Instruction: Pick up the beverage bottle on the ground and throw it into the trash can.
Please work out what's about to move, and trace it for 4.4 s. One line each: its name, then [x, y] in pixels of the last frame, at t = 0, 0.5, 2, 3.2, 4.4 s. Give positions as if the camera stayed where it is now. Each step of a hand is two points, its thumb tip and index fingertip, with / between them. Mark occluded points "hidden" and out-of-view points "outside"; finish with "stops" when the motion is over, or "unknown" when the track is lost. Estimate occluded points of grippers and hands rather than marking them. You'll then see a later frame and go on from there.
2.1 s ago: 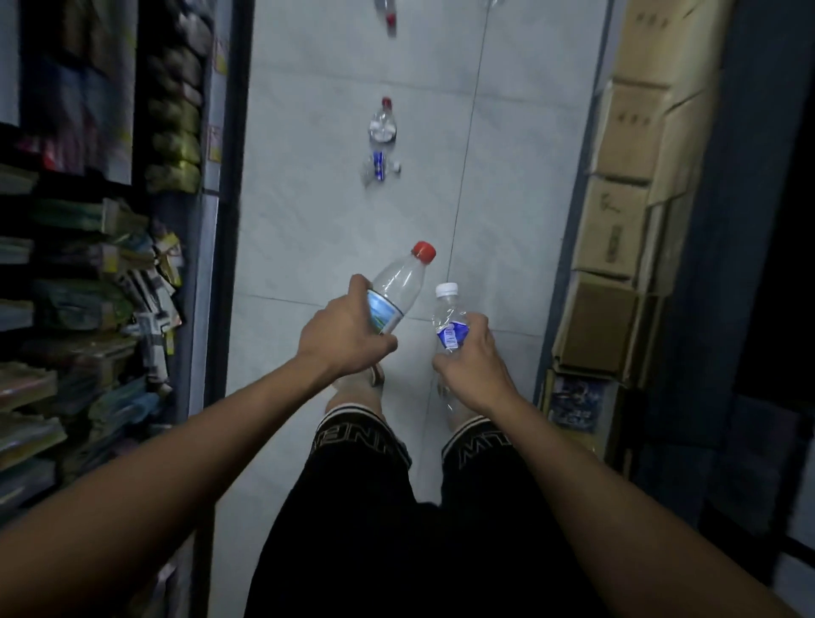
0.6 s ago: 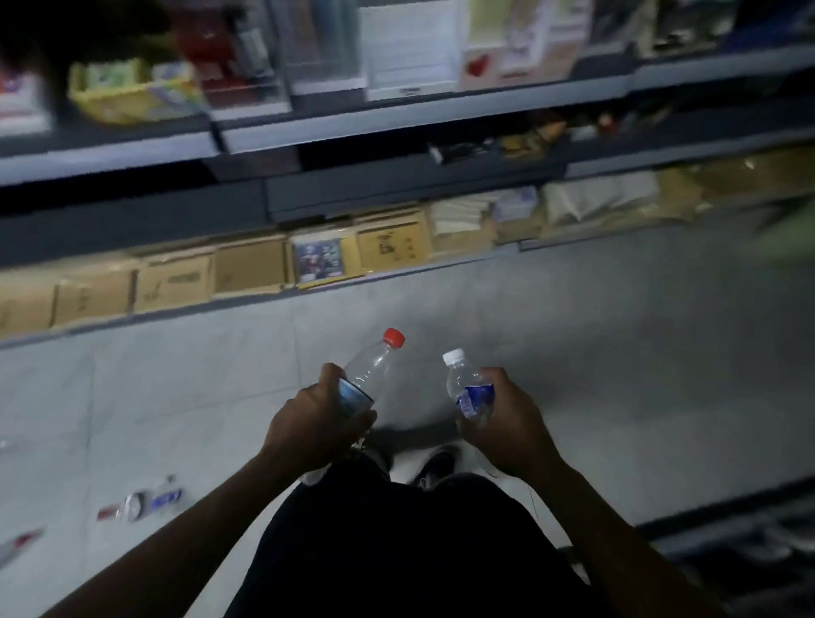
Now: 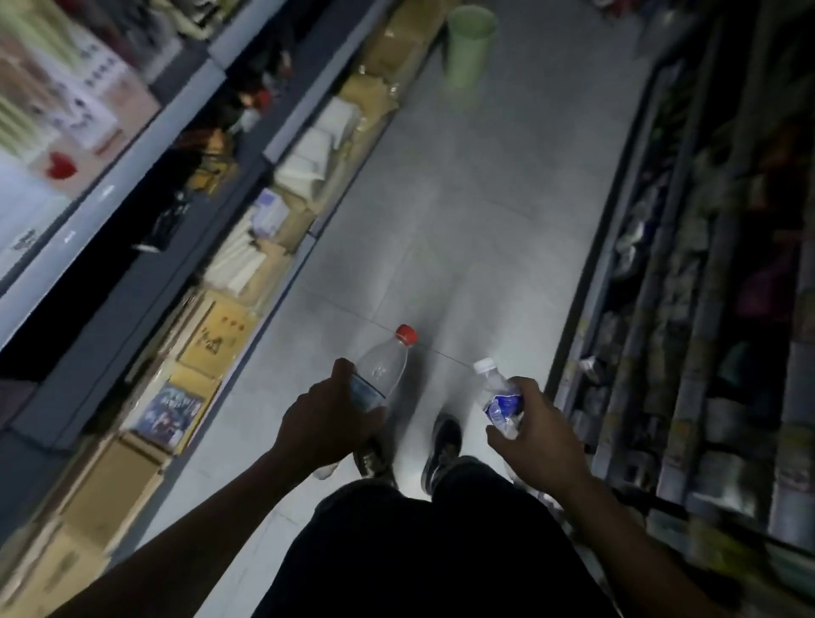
clear bottle with red cap and picture label: [373, 380] [459, 336] [535, 67] outside outside
crumpled clear bottle with white cap and blue label: [503, 408] [591, 378] [655, 44] outside outside
left hand: [393, 404]/[357, 373] [496, 351]/[466, 316] [575, 24]/[551, 12] outside outside
right hand: [491, 431]/[507, 388] [573, 398]/[592, 364] [641, 51]/[653, 39] outside outside

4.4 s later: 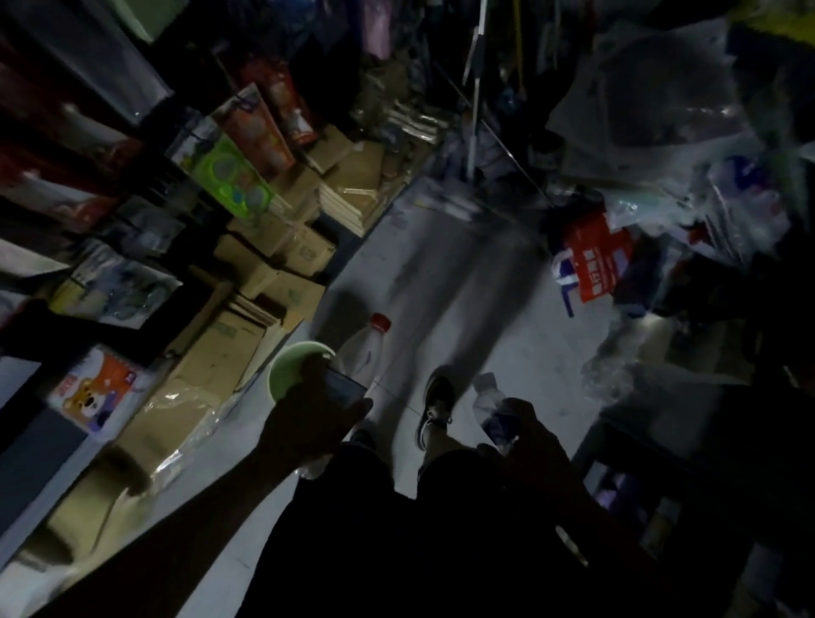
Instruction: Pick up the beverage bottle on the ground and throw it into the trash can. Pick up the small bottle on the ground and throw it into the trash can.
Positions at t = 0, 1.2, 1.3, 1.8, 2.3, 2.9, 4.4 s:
clear bottle with red cap and picture label: [349, 375] [303, 385] [303, 385] [303, 385] [303, 385] hidden hidden
crumpled clear bottle with white cap and blue label: [498, 420] [302, 366] [302, 366] [302, 366] hidden hidden hidden
left hand: [365, 400]/[322, 356] [292, 405]/[283, 403] [293, 414]/[287, 411] [207, 455]/[205, 444] [166, 556]/[154, 550] outside outside
right hand: [464, 428]/[485, 392] [306, 390]/[324, 384] [313, 402]/[332, 398] [271, 425]/[291, 404] [206, 464]/[218, 437] [275, 494]/[271, 482] outside

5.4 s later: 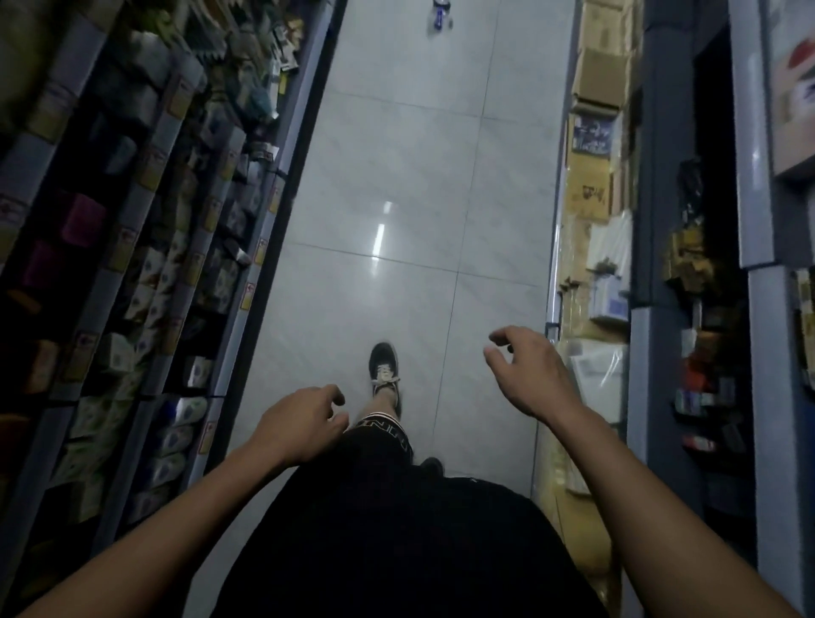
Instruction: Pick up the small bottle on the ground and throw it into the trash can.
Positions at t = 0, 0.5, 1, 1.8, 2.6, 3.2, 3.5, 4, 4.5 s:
left hand: [346, 402]/[342, 388] [375, 181]/[373, 181] [425, 63]/[417, 71] outside outside outside outside outside outside
right hand: [489, 342]/[493, 333] [503, 236]/[507, 237] [536, 67]/[535, 77] outside outside outside outside outside [436, 11]/[450, 23]

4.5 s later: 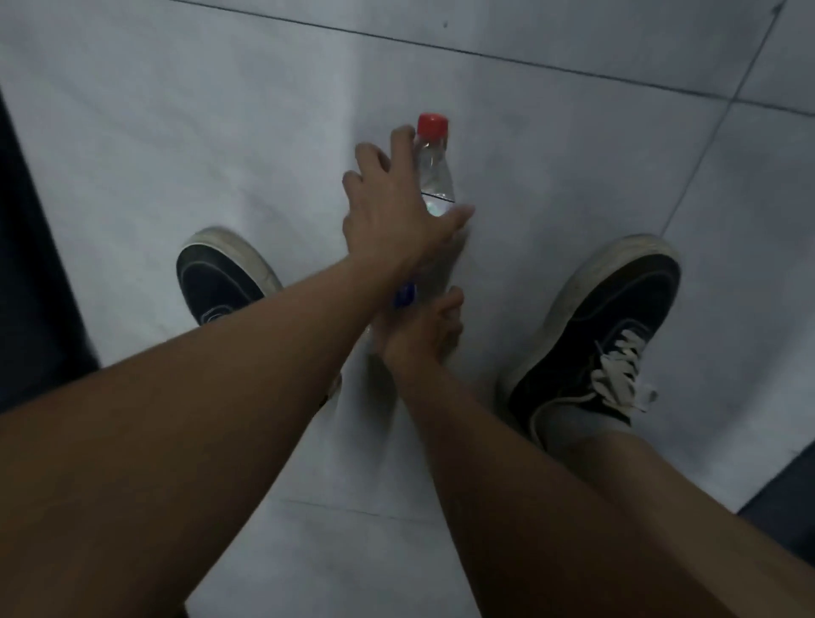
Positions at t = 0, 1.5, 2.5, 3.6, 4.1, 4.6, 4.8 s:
small bottle with red cap and red-white label: [432, 185] hidden hidden hidden hidden outside outside
small crushed bottle with white cap and blue label: [406, 296] hidden hidden hidden outside outside outside

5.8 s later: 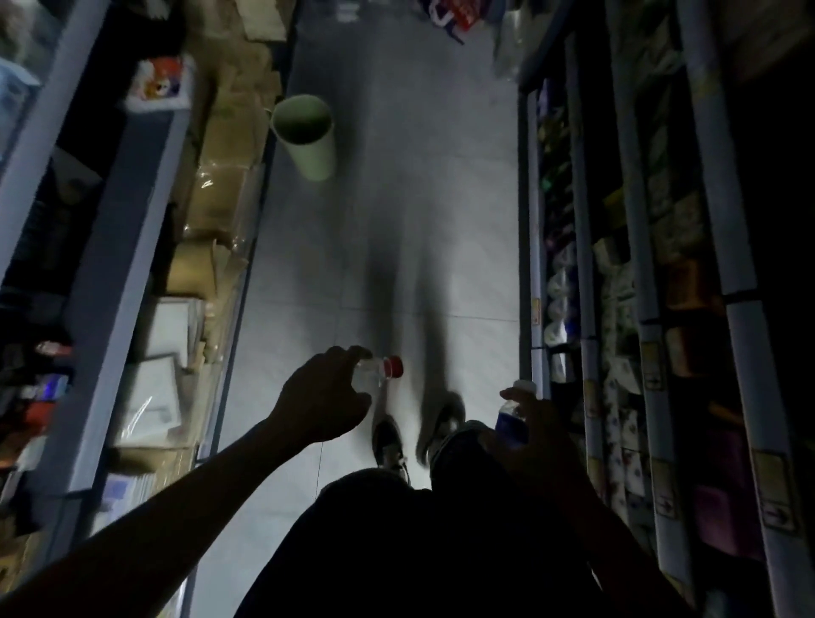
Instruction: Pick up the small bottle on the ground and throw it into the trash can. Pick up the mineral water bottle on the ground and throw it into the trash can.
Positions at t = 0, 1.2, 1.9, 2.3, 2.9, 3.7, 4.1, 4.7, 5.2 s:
small bottle with red cap and red-white label: [368, 375] [373, 24] outside outside [297, 46] hidden hidden hidden hidden
small crushed bottle with white cap and blue label: [513, 423] [478, 25] outside outside [315, 12] [287, 62] [287, 62] hidden hidden
left hand: [366, 396]/[369, 351] [375, 32]/[373, 13] outside outside [300, 36]/[306, 50] [312, 79]/[324, 84] outside/[293, 6] outside outside
right hand: [482, 436]/[500, 395] [459, 37]/[468, 30] outside outside [304, 15]/[313, 27] [315, 60]/[321, 66] outside outside outside

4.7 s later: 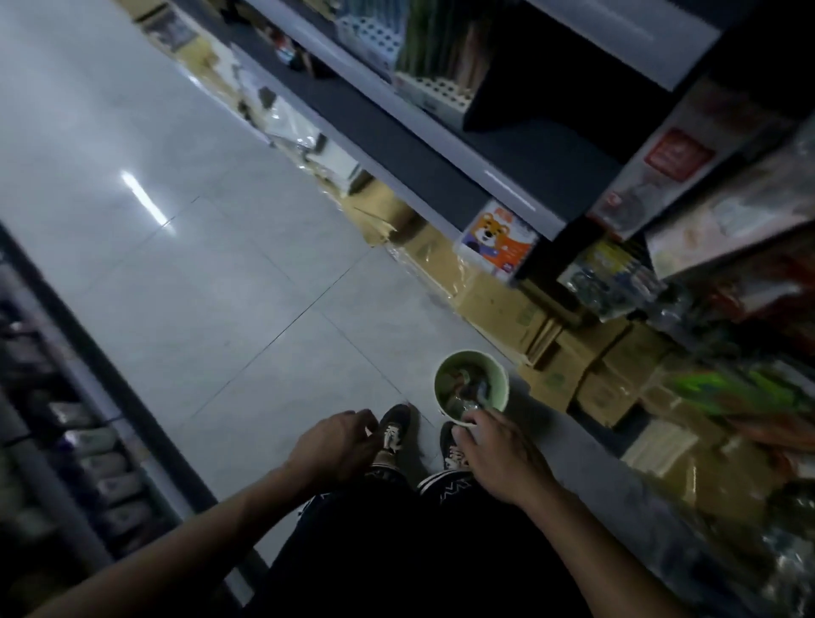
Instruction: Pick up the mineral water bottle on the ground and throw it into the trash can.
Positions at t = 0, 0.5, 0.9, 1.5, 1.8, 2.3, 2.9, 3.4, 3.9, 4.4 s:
left hand: [385, 434]/[377, 435] [361, 467]/[357, 466] [270, 480]/[274, 484] [110, 323]/[123, 332] [78, 225]/[90, 237] [24, 162]/[36, 175] outside outside outside outside
right hand: [459, 426]/[463, 424] [448, 417]/[451, 409] [325, 374]/[334, 364] [222, 254]/[239, 255] [197, 176]/[216, 184] [53, 56]/[80, 72] outside outside outside outside

